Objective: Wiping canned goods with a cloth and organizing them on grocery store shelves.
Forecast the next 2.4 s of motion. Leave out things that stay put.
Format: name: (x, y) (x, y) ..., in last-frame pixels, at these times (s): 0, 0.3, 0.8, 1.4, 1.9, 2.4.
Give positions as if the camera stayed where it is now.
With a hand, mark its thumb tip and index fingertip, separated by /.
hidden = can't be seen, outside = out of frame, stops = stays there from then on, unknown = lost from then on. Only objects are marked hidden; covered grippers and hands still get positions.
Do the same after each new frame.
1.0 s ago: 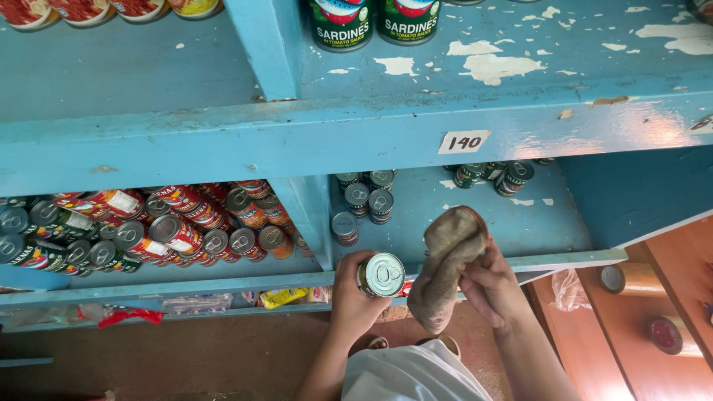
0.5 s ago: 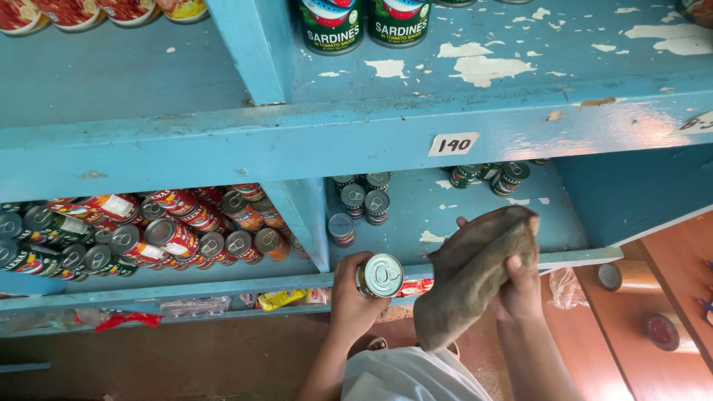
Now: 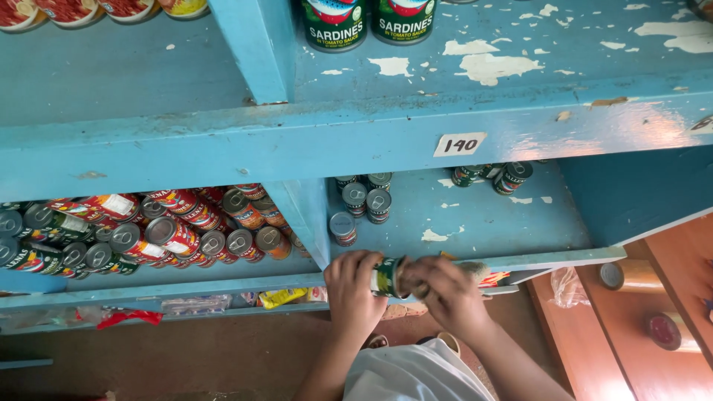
gray-brown cloth: (446, 278) (413, 304) (421, 289) (421, 289) (419, 293) (430, 298)
left hand: (383, 287)/(381, 254) (376, 286)/(376, 253) (368, 282)/(374, 253) (368, 290)/(377, 254) (364, 291)/(371, 256) (379, 290)/(382, 257)
right hand: (425, 288)/(410, 269) (415, 308)/(404, 291) (414, 287)/(408, 263) (410, 296)/(404, 273) (413, 301)/(402, 282) (413, 298)/(409, 277)

